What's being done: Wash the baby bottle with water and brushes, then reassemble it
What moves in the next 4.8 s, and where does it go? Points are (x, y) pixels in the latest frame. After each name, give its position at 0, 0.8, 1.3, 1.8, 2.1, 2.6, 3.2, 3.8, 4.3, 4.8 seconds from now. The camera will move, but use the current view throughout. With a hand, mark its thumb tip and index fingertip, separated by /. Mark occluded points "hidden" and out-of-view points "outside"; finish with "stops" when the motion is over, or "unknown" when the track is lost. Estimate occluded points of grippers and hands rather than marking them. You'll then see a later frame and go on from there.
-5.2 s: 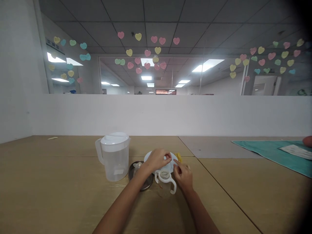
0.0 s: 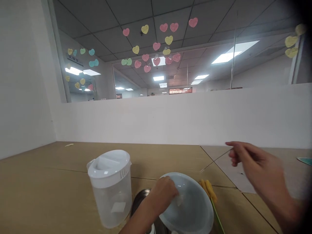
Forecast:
thin wire straw brush: (225, 153) (185, 212) stops
clear straw insert with round disc: (179, 199) (178, 170) (193, 204) outside outside outside outside hidden hidden hidden
white bottle collar with nipple: (152, 229) (152, 229) (152, 229) (152, 229) outside hidden hidden outside outside outside
left hand: (173, 194)/(172, 198) (180, 175)/(182, 177) (191, 210)/(202, 218) unknown
right hand: (234, 144)/(227, 145) (194, 171)/(187, 169) (196, 206)/(189, 201) outside/(197, 233) outside (180, 203)/(167, 185) (203, 212)/(197, 211) outside outside outside

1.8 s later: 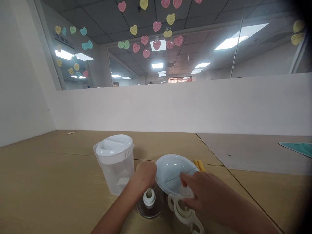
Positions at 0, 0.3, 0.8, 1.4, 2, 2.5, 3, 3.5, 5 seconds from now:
clear straw insert with round disc: (187, 194) (183, 197) (185, 206) (185, 206) hidden hidden hidden hidden hidden
white bottle collar with nipple: (149, 196) (148, 197) hidden hidden (181, 220) (185, 210) (182, 225) (180, 212) (183, 217)
baby bottle with white handles: (184, 216) (184, 216) (184, 216) (184, 216) (176, 216) (180, 215) (177, 214) (176, 215) (179, 223)
clear dome bottle cap: (150, 183) (150, 183) (150, 183) (150, 183) (150, 183) (150, 183) (150, 183) (150, 183) (147, 170)
right hand: (190, 198)/(187, 191) (184, 211)/(185, 193) (175, 171)/(165, 158) (193, 176)/(189, 176) (176, 195)/(174, 196) (185, 217)/(183, 199) (187, 231)/(185, 207) (186, 220)/(181, 189) (181, 216)/(192, 194)

